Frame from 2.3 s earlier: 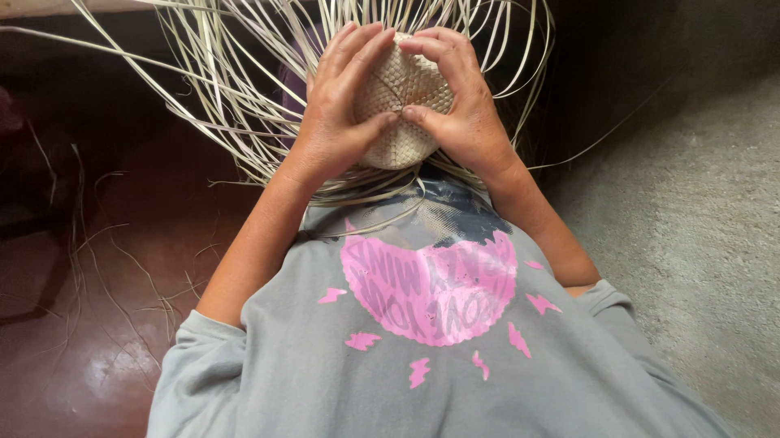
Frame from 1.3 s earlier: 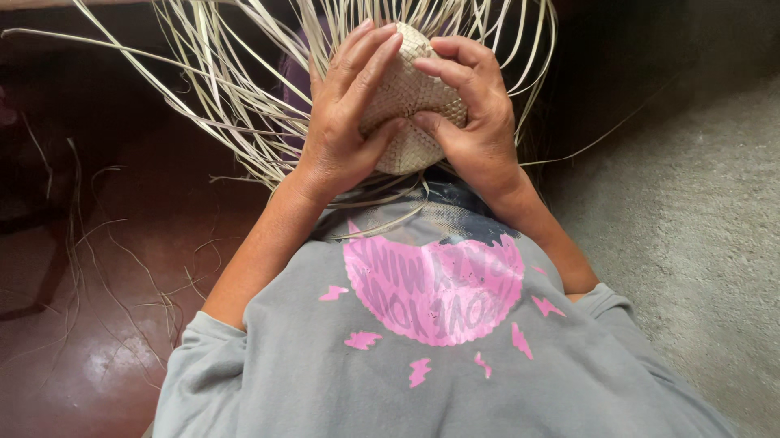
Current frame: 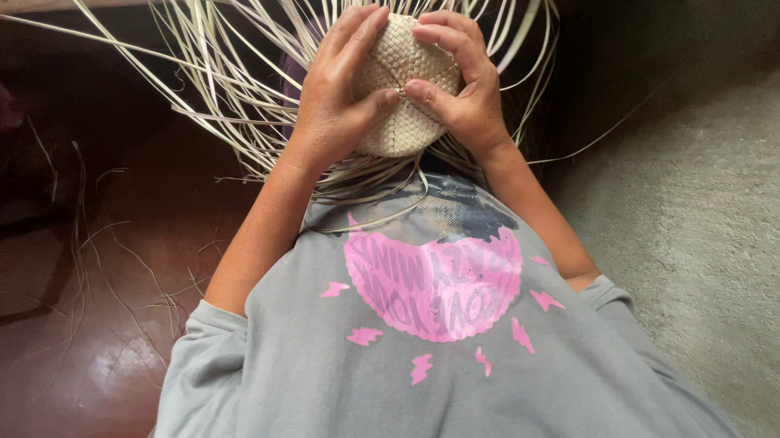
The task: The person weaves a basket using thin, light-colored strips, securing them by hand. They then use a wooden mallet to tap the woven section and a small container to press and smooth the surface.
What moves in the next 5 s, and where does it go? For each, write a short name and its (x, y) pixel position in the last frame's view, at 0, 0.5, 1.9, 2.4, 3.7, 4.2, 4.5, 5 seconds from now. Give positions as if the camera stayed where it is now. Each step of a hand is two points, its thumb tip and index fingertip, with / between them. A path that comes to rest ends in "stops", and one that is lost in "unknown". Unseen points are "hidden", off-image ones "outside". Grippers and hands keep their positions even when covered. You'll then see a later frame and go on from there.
woven straw basket with loose strips: (403, 85) (403, 89) (396, 91) (380, 75) (401, 67) (393, 74) (396, 48) (399, 55)
left hand: (394, 99)/(385, 13) (401, 100)/(381, 13) (388, 105)/(382, 42) (406, 145)/(332, 31) (439, 103)/(409, 25) (438, 106)/(437, 21) (441, 90)/(445, 5) (421, 52)/outside
right hand: (403, 85)/(416, 34) (403, 77)/(411, 31) (400, 90)/(402, 31) (386, 69)/outside (462, 53)/(451, 21) outside unknown

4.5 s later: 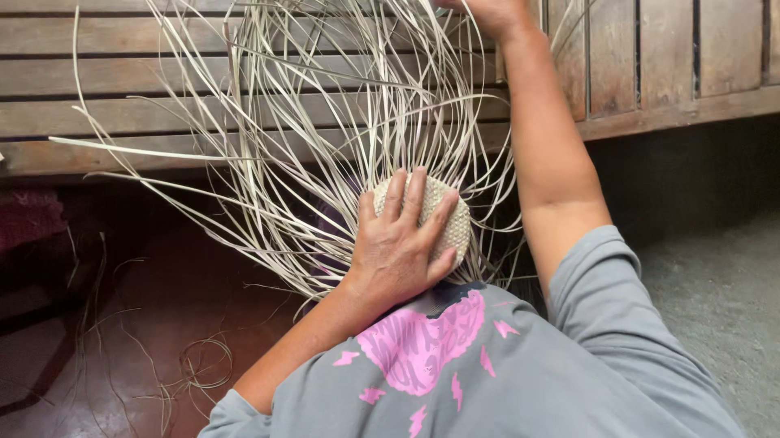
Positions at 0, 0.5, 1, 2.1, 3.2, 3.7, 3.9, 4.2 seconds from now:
glass jar with yellow lid: hidden hidden (484, 245) (455, 182) (460, 220) (457, 210) (469, 279) hidden
left hand: (453, 254)/(455, 197) (437, 228)/(432, 184) (458, 263)/(414, 192) (458, 264)/(411, 197) (458, 258)/(400, 192) (461, 267)/(404, 192) (457, 278)/(411, 190) (451, 273)/(403, 191)

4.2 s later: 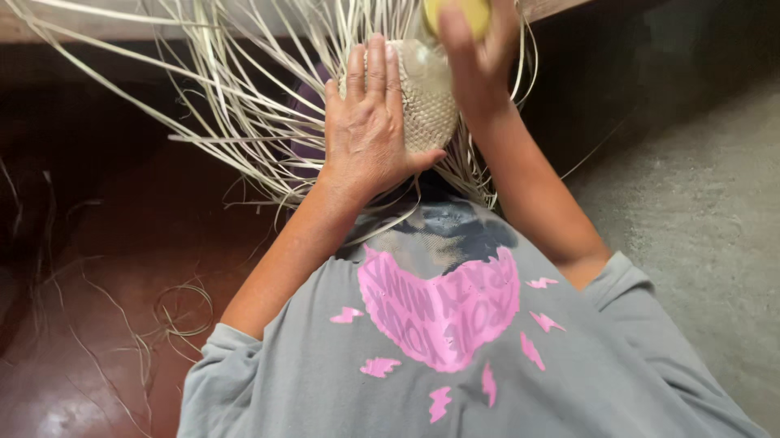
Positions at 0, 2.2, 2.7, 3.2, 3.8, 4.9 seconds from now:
glass jar with yellow lid: hidden hidden (445, 10) (494, 75) (461, 70) hidden
left hand: (442, 155)/(390, 45) (439, 156)/(383, 82) (429, 169)/(367, 92) (374, 163)/(403, 37) (442, 158)/(403, 46) (443, 152)/(395, 41)

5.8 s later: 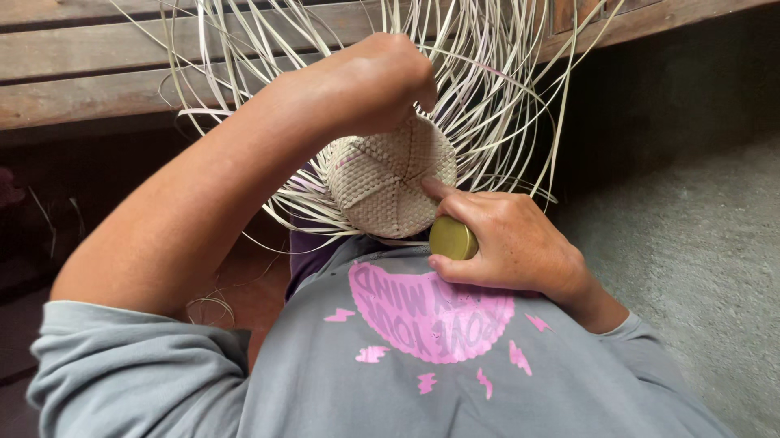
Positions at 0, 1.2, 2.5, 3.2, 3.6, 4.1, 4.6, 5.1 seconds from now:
woven straw basket with loose strips: (392, 174) (388, 170) (382, 174) (392, 169) (395, 165) (380, 185) (386, 191) (388, 184)
glass jar with yellow lid: (451, 236) (448, 194) (404, 163) (456, 194) (441, 152) (406, 114) (465, 148) (445, 196)
left hand: (395, 100)/(416, 109) (441, 231)/(378, 122) (422, 226)/(380, 118) (429, 226)/(386, 115) (431, 222)/(384, 112) (416, 244)/(346, 187) (383, 254)/(363, 144) (435, 222)/(377, 136)
right hand: (438, 262)/(436, 209) (442, 202)/(450, 150) (401, 181)/(397, 126) (463, 211)/(460, 156) (440, 150)/(442, 115) (416, 102)/(404, 70) (523, 136)/(479, 105) (451, 211)/(448, 158)

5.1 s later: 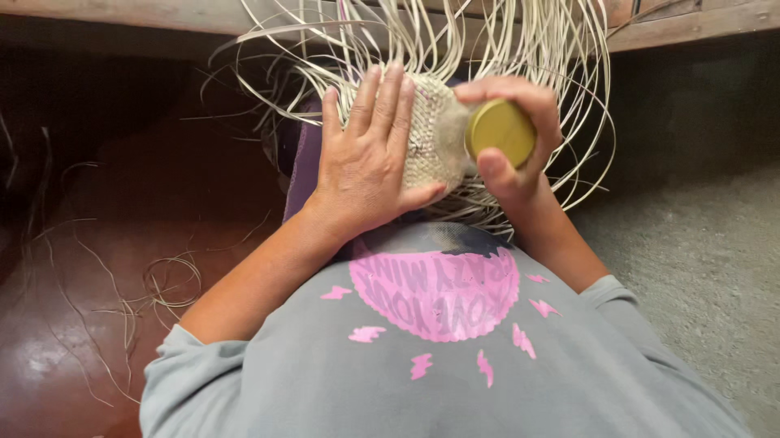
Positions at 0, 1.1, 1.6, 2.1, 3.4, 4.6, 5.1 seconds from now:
glass jar with yellow lid: (483, 134) (492, 93) (468, 117) (461, 117) (451, 104) (481, 114) (498, 117)
left hand: (446, 187)/(409, 81) (444, 193)/(418, 71) (442, 195)/(418, 74) (441, 194)/(416, 71) (443, 189)/(413, 68) (443, 190)/(417, 68) (442, 192)/(420, 70)
right hand: (488, 147)/(492, 96) (491, 108)/(483, 59) (465, 144)/(449, 90) (462, 142)/(443, 88) (466, 123)/(478, 76) (498, 115)/(499, 79) (512, 116)/(513, 83)

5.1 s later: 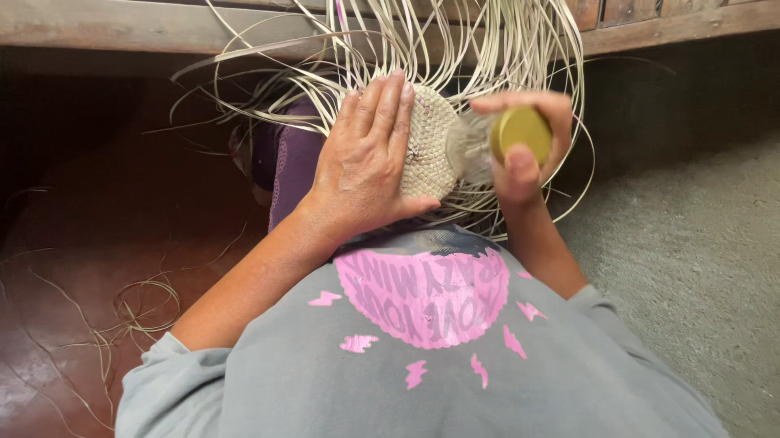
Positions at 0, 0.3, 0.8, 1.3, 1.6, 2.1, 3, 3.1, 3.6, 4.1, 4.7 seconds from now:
woven straw basket with loose strips: (406, 146) (404, 155) (411, 168) (409, 165) (405, 163) (404, 158) (406, 153) (408, 150) (408, 146) (412, 171) (409, 150)
glass jar with yellow lid: (497, 141) (466, 80) (506, 80) (510, 168) (493, 155) (481, 126) (501, 146) (485, 129) (467, 113) (482, 121) (501, 132)
left hand: (438, 206)/(411, 89) (438, 215)/(396, 136) (413, 239)/(412, 145) (443, 234)/(407, 123) (437, 225)/(406, 119) (435, 221)/(405, 108) (433, 215)/(401, 100) (436, 214)/(403, 99) (442, 215)/(407, 103) (438, 240)/(431, 188) (451, 192)/(414, 111)
right hand: (513, 142)/(509, 106) (493, 58)/(476, 31) (562, 53)/(513, 52) (530, 188)/(522, 132) (499, 161)/(496, 116) (497, 131)/(483, 87) (521, 151)/(510, 108) (493, 138)/(483, 96) (466, 125)/(473, 77) unknown

